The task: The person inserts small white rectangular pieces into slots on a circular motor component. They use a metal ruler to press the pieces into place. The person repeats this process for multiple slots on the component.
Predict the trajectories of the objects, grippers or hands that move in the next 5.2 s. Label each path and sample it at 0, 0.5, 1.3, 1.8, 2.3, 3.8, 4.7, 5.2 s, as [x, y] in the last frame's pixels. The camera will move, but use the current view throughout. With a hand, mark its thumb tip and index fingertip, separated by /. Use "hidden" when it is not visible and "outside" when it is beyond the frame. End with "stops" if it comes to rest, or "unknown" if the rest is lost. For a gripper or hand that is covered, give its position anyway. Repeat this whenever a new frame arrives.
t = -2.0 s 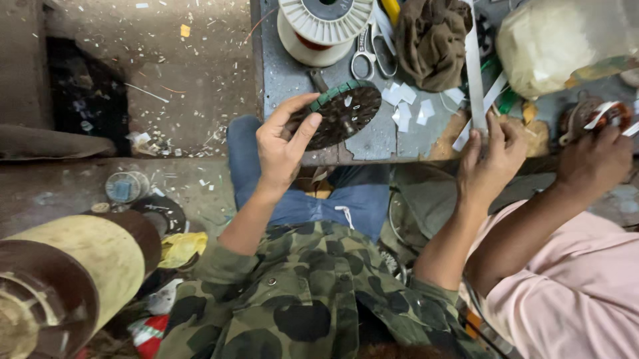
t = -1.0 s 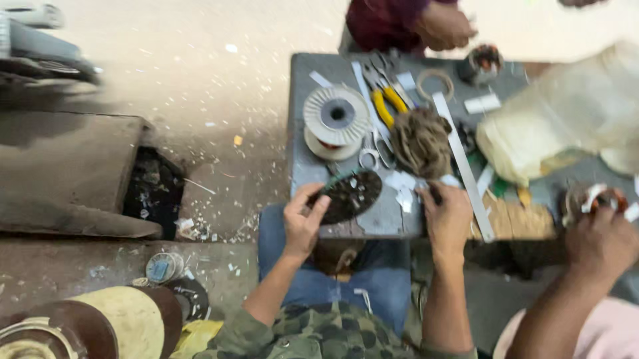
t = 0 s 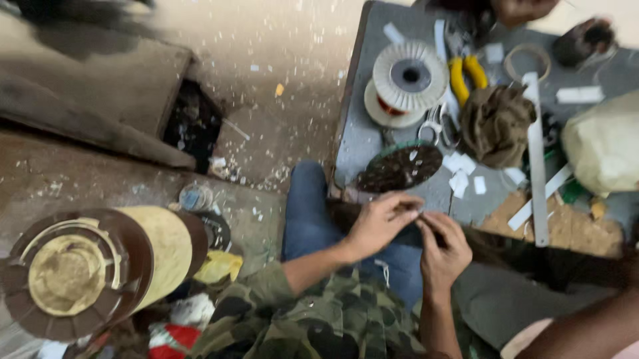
round dark motor stator with green rim: [401, 168] [401, 168] [401, 168] [401, 168] [401, 168] [410, 167] [418, 173] [406, 172]
small white insulation piece: [419, 213] [388, 210] [425, 236] [449, 253] [445, 248] [426, 231] [426, 233] [397, 175]
left hand: [415, 215]/[421, 203] [382, 212]/[389, 206] [425, 247]/[437, 242] [432, 254]/[433, 248] [428, 256]/[432, 244] [378, 169]/[376, 144] [378, 168]/[382, 146] [378, 162]/[386, 151]
right hand: [423, 222]/[430, 216] [470, 202]/[476, 196] [489, 251]/[490, 246] [451, 259]/[453, 254] [448, 261]/[449, 247] [431, 236]/[440, 231] [431, 237]/[440, 230] [407, 179]/[416, 172]

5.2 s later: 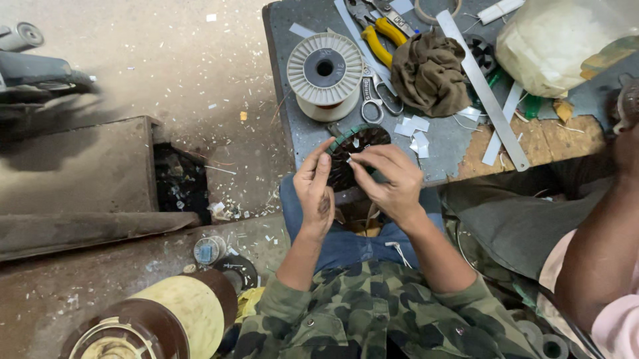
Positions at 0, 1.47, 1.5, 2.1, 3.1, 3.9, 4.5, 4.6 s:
round dark motor stator with green rim: [354, 155] [359, 154] [352, 154] [350, 156] [344, 163] stops
small white insulation piece: hidden hidden hidden [414, 151] [378, 202] [382, 211] [380, 223] [380, 223]
left hand: [325, 158]/[330, 143] [343, 162]/[335, 141] [338, 161]/[330, 139] [346, 155]/[331, 136] [369, 209]/[368, 201] [374, 211]/[372, 203] [369, 219]/[366, 210] [369, 219]/[367, 212]
right hand: [354, 163]/[357, 153] [430, 156]/[435, 150] [437, 155]/[442, 148] [414, 158]/[427, 146] [385, 209]/[390, 192] [393, 217]/[393, 205] [388, 223]/[387, 213] [388, 222]/[388, 211]

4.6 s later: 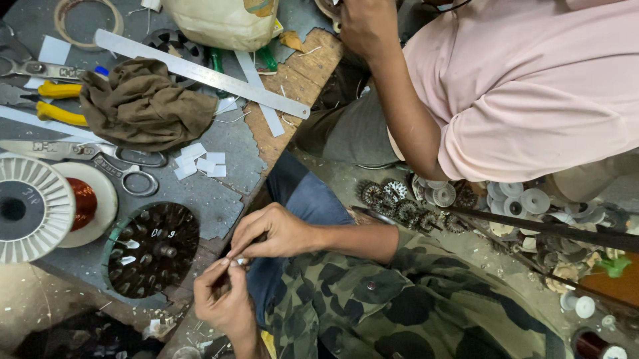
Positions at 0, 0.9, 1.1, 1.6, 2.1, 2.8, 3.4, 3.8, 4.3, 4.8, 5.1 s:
round dark motor stator with green rim: [152, 249] [152, 249] [152, 249] [148, 258] [155, 251] [132, 251] [139, 246] [140, 246] [141, 246] [140, 250] [152, 244]
small white insulation piece: [241, 261] [241, 278] [243, 273] [250, 247] [253, 239] [181, 237] [149, 236] [150, 243] [152, 245] [140, 250] [140, 250]
left hand: [233, 264]/[224, 262] [232, 272]/[223, 271] [236, 279]/[226, 273] [145, 288]/[103, 288] [139, 293]/[120, 288] [107, 296]/[82, 283] [123, 286]/[108, 266] [124, 292]/[111, 270] [126, 294]/[113, 267] [133, 283]/[94, 274] [144, 256]/[106, 262]
right hand: [243, 258]/[231, 253] [256, 269]/[241, 264] [257, 266]/[245, 259] [263, 248]/[253, 238] [262, 242]/[251, 232] [159, 262]/[149, 254] [117, 266]/[108, 261] [120, 274]/[109, 262] [120, 270]/[107, 266] [182, 190]/[174, 181] [205, 170]/[205, 154]

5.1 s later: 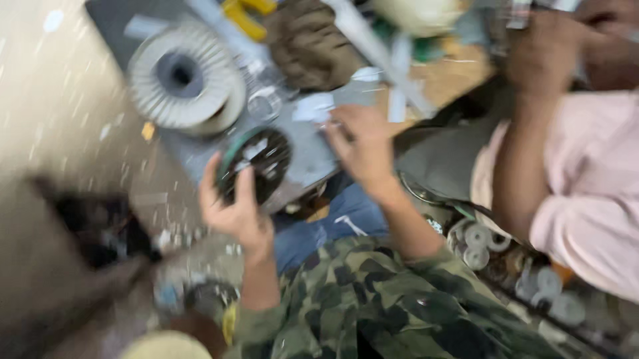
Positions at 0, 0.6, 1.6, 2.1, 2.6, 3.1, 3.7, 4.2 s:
round dark motor stator with green rim: [255, 167] [297, 167] [272, 173] [251, 172] stops
small white insulation piece: hidden hidden [348, 126] [360, 122] [506, 195] [466, 223] [333, 210] [327, 216]
left hand: [248, 173]/[219, 161] [288, 187]/[255, 171] [257, 198]/[225, 181] [261, 198]/[244, 191] [260, 321]/[248, 314] [281, 287]/[266, 271] [317, 227]/[315, 219] [313, 229]/[311, 223]
right hand: [328, 130]/[336, 117] [357, 132]/[357, 121] [357, 135]/[359, 121] [370, 147]/[367, 134] [466, 195]/[479, 186] [439, 211]/[471, 192] [337, 213]/[333, 201] [329, 218]/[324, 211]

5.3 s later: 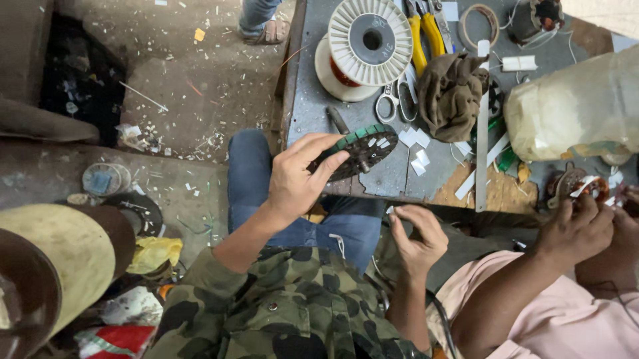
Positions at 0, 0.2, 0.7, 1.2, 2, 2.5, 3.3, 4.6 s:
round dark motor stator with green rim: [357, 152] [354, 149] [348, 144] [348, 141] [348, 140] [344, 140] [350, 133] [356, 142]
metal ruler: [482, 126] [482, 126] [482, 126] [482, 126] [482, 126] [482, 126] [479, 101] [353, 114]
small white insulation piece: [390, 210] [377, 176] [355, 133] [355, 129] [366, 127] [383, 135] stops
left hand: [343, 156]/[339, 138] [343, 151]/[341, 128] [342, 151]/[335, 123] [342, 149]/[337, 122] [340, 150]/[334, 123] [342, 150]/[330, 119] [333, 143]/[327, 119] [342, 146]/[333, 127]
right hand: [393, 214]/[401, 209] [379, 183]/[388, 177] [358, 140]/[365, 136] [360, 137]/[366, 134] [357, 140]/[367, 136] [370, 151]/[381, 144] [474, 162]/[488, 156] [384, 217]/[379, 174]

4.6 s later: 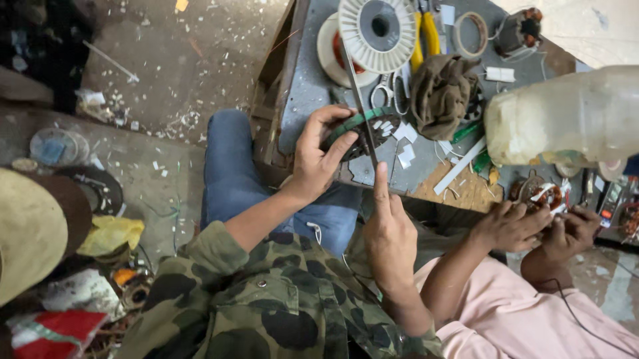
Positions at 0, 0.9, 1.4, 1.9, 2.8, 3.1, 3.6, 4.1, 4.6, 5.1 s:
round dark motor stator with green rim: [361, 134] [367, 131] [375, 134] [373, 136] [377, 130] [377, 131] [372, 134] [370, 134] stops
metal ruler: [359, 105] [505, 94] [407, 137] [375, 126] [459, 148] [398, 143] [383, 142] [392, 146] [521, 115] [511, 121]
left hand: [353, 134]/[346, 113] [350, 128]/[347, 108] [356, 134]/[355, 114] [357, 137]/[354, 116] [367, 144]/[355, 119] [365, 145]/[353, 126] [362, 146]/[351, 127] [357, 147]/[348, 126] [348, 143]/[335, 120] [349, 146]/[338, 124]
right hand: [384, 211]/[387, 167] [477, 162]/[497, 137] [409, 206]/[426, 183] [392, 207]/[397, 179] [442, 232]/[462, 206] [411, 223]/[423, 194] [412, 221]/[410, 186] [420, 241]/[419, 194] [487, 171]/[510, 143] [425, 163]/[436, 157]

